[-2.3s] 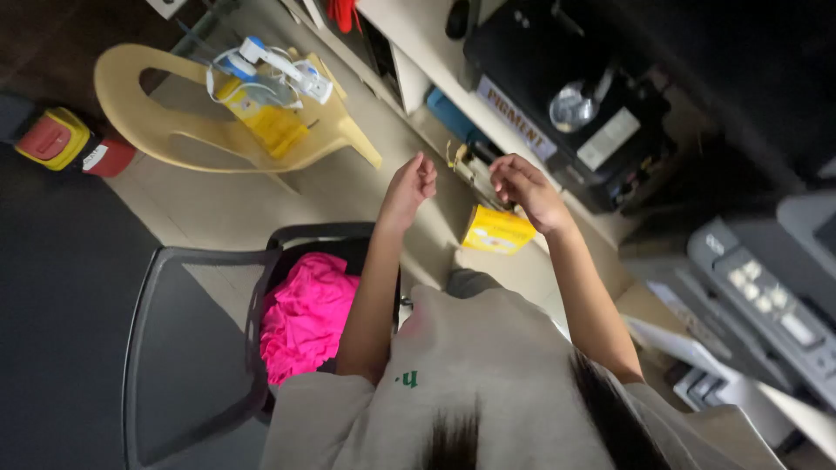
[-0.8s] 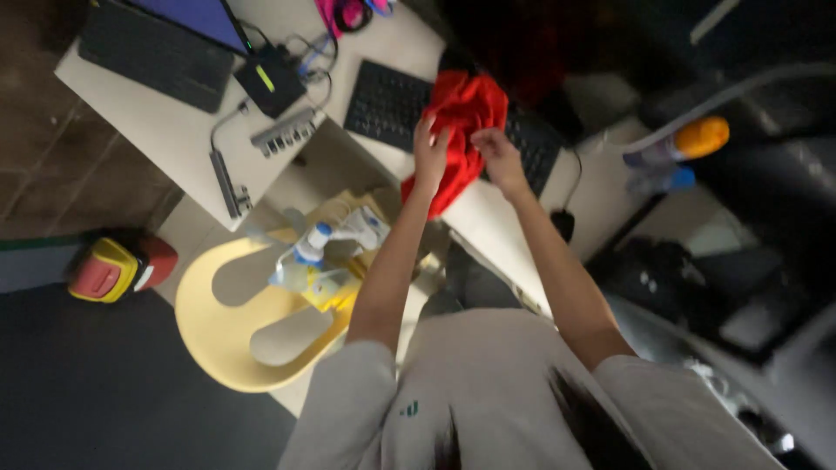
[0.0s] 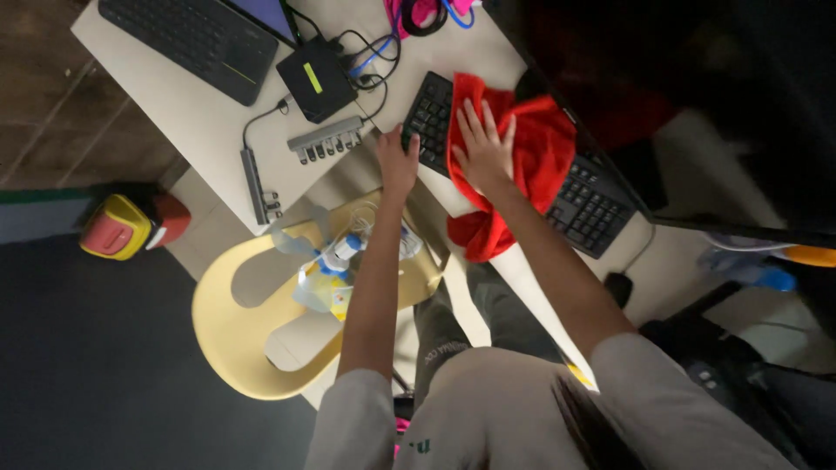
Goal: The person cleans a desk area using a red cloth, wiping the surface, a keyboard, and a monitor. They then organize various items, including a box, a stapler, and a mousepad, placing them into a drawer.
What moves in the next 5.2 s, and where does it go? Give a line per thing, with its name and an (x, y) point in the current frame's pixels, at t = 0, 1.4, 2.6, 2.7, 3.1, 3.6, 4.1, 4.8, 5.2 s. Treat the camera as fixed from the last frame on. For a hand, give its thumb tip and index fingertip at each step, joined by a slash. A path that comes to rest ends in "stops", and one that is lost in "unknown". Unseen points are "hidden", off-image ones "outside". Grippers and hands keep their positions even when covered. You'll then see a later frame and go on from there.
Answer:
red cloth: (512, 159) (436, 134) (539, 189) (541, 178) (544, 189) (575, 230) (576, 229) (588, 238) (576, 247)
black full-size keyboard: (520, 164) (518, 164) (537, 160) (538, 161) (536, 163) (518, 179) (514, 185) stops
left hand: (416, 136)/(400, 122) (385, 129)/(389, 124) (502, 164)/(488, 112) (497, 167)/(487, 115) (496, 166)/(481, 117) (514, 195)/(503, 148) (524, 210)/(523, 164) (526, 209)/(524, 164) (512, 205)/(526, 168)
right hand: (455, 150)/(461, 110) (402, 149)/(404, 109) (549, 169)/(582, 148) (515, 145)/(540, 119) (526, 161)/(554, 132) (568, 192)/(603, 180) (572, 177)/(602, 163) (582, 189)/(613, 183) (514, 227)/(536, 204)

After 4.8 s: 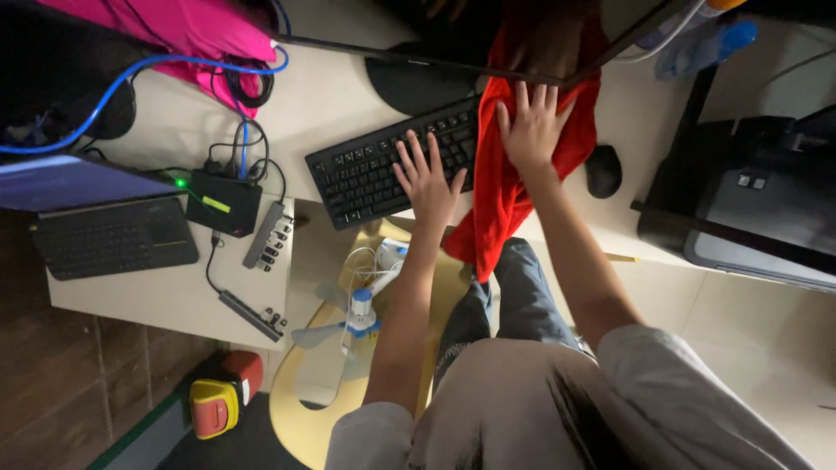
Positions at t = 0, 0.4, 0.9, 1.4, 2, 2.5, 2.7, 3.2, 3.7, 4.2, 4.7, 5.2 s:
red cloth: (525, 157) (518, 173) (507, 152) (523, 161) (482, 174) (493, 173) (501, 174) (342, 205) (338, 249) (376, 272) (330, 259) (375, 181)
black full-size keyboard: (436, 157) (442, 157) (436, 162) (436, 160) (433, 159) (436, 161) (445, 155) (435, 162) (411, 192) (329, 299) (325, 214) (285, 251)
left hand: (466, 168)/(429, 134) (452, 173)/(432, 137) (459, 175)/(431, 134) (461, 171)/(431, 136) (438, 161)/(415, 135) (353, 213)/(323, 206) (336, 228)/(336, 220) (305, 242)/(315, 230) (292, 252)/(253, 231) (318, 332)/(293, 332) (270, 285)/(235, 252) (245, 296)/(207, 270)
right hand: (499, 110)/(523, 81) (467, 191)/(469, 157) (472, 115)/(477, 81) (496, 119)/(520, 80) (445, 196)/(435, 168) (468, 185)/(463, 155) (489, 167)/(498, 137) (343, 257)/(298, 241) (339, 278)/(302, 267) (351, 246)/(357, 239) (324, 294)/(297, 272) (397, 183)/(376, 176)

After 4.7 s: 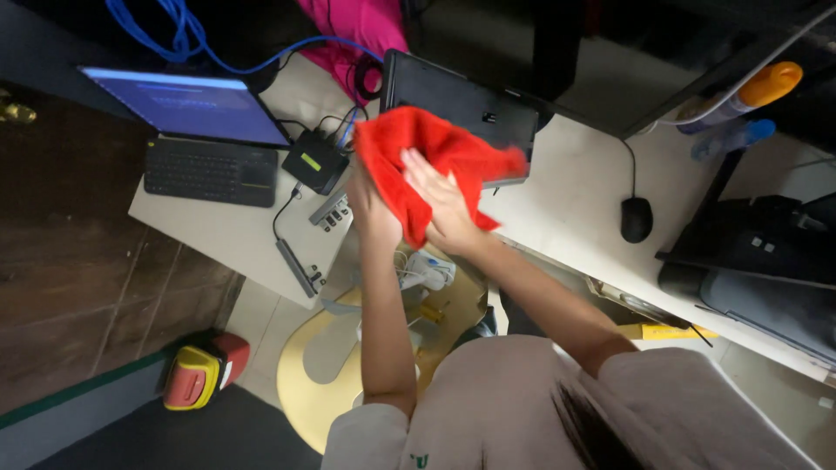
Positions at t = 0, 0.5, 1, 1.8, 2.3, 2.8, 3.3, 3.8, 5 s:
red cloth: (431, 167) (462, 145) (420, 157) (452, 146) (550, 182) (545, 178) (462, 181) (502, 176) (534, 220)
black full-size keyboard: (451, 120) (416, 137) (416, 139) (461, 150) (470, 171) (471, 178) (468, 175) (466, 174) (487, 171)
left hand: (394, 159)/(372, 135) (375, 161)/(352, 138) (334, 160)/(341, 154) (377, 175)/(368, 173) (373, 197)/(373, 192) (376, 199)/(374, 192) (377, 206)/(371, 196) (378, 206)/(369, 194) (435, 178)/(424, 166)
right hand: (412, 199)/(406, 166) (480, 149)/(463, 143) (426, 187)/(391, 146) (417, 164)/(407, 128) (547, 151)/(558, 127) (543, 167)/(553, 145) (436, 208)/(432, 193) (494, 157)/(503, 129) (574, 218)/(556, 205)

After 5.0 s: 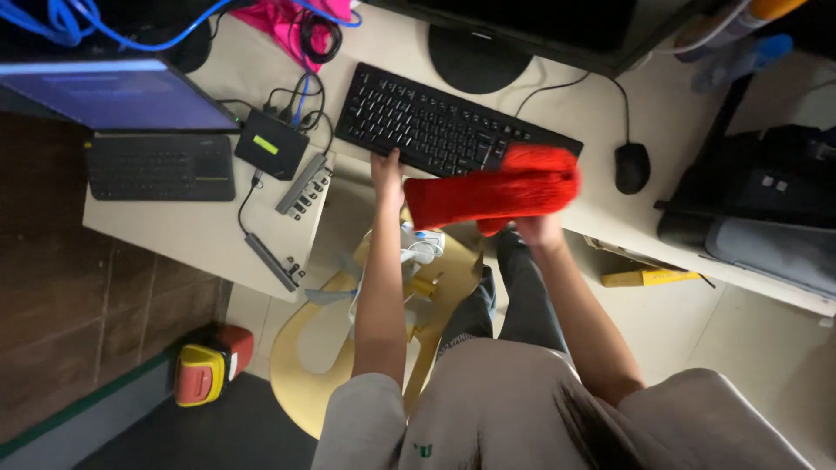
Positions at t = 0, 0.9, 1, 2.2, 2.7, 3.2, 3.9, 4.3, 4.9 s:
red cloth: (503, 189) (610, 162) (580, 143) (546, 138) (540, 123) (516, 99) (506, 102) (501, 103) outside
left hand: (397, 151)/(385, 139) (489, 100)/(480, 76) (468, 76)/(461, 52) (453, 86)/(438, 58) (453, 90)/(437, 63) (438, 87)/(431, 54) (445, 96)/(415, 63) (437, 100)/(408, 69) outside
right hand: (545, 182)/(526, 169) (623, 152)/(625, 128) (567, 137)/(567, 118) (504, 54)/(506, 34) (485, 80)/(499, 69) (419, 24)/(431, 12) (436, 55)/(433, 40) (466, 97)/(452, 94) outside

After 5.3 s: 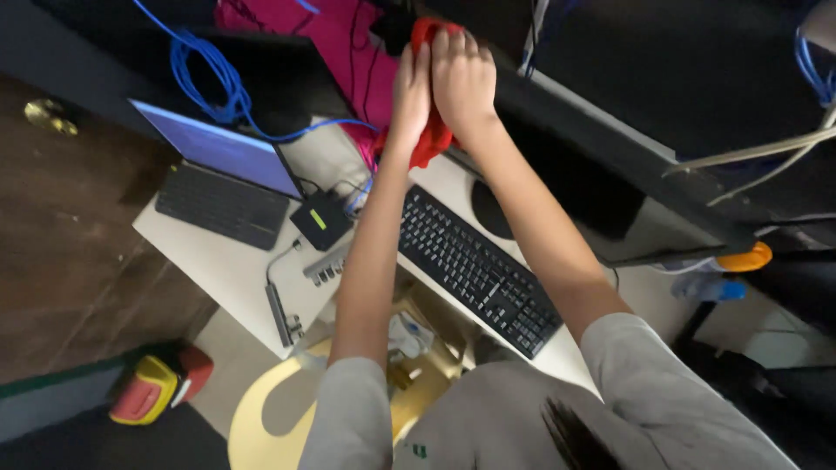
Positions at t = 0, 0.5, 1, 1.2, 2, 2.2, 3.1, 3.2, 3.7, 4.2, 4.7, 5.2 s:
red cloth: (431, 91) (476, 126) (456, 123) (465, 119) (548, 151) (501, 147) (661, 250) (663, 244) (589, 267) (606, 265) (602, 264) (505, 222)
left hand: (422, 50)/(423, 43) (425, 38)/(438, 37) (410, 40)/(419, 34) (425, 35)/(438, 35) (463, 41)/(457, 37) (489, 49)/(477, 43) (542, 85)/(528, 57) (610, 136)/(604, 107) (685, 211)/(688, 176) (693, 208)/(694, 172) (700, 205)/(698, 172) (692, 208)/(708, 171)
right hand: (440, 51)/(449, 35) (499, 90)/(504, 53) (441, 66)/(433, 17) (468, 86)/(460, 35) (497, 127)/(526, 73) (484, 91)/(497, 49) (734, 249)/(745, 211) (706, 238)/(729, 198) (613, 265)/(641, 252) (636, 260)/(661, 254) (614, 254)/(609, 233) (524, 223)/(524, 217)

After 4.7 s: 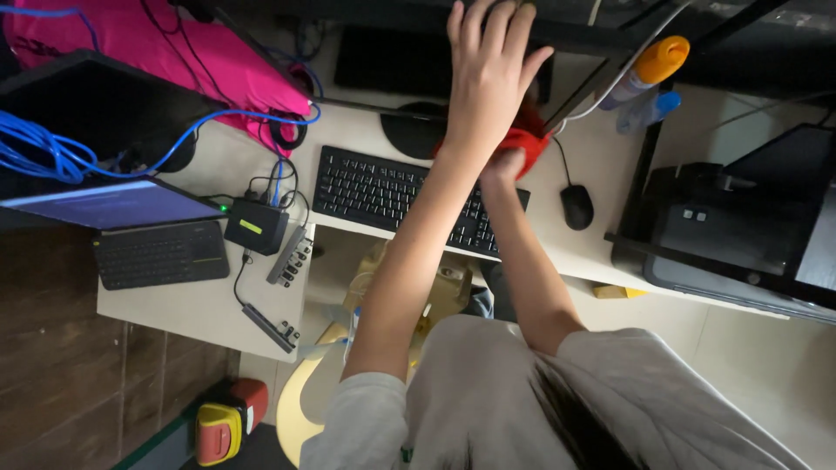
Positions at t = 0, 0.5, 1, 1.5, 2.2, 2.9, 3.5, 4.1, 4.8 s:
red cloth: (522, 144) (420, 145) (421, 152) (415, 128) (374, 141) (372, 139) (379, 139) (461, 140) (444, 139)
left hand: (549, 44)/(527, 6) (535, 52)/(524, 2) (445, 171)/(445, 163) (411, 123)/(427, 119) (359, 117)/(363, 103) (331, 116)/(336, 127) (373, 119)/(375, 136) (448, 114)/(447, 122) (511, 117)/(519, 96)
right hand: (527, 129)/(518, 108) (437, 137)/(437, 130) (437, 144)/(435, 140) (390, 152)/(372, 122) (373, 68)/(338, 9) (358, 78)/(331, 21) (359, 71)/(332, 12) (361, 66)/outside (561, 97)/(572, 51)

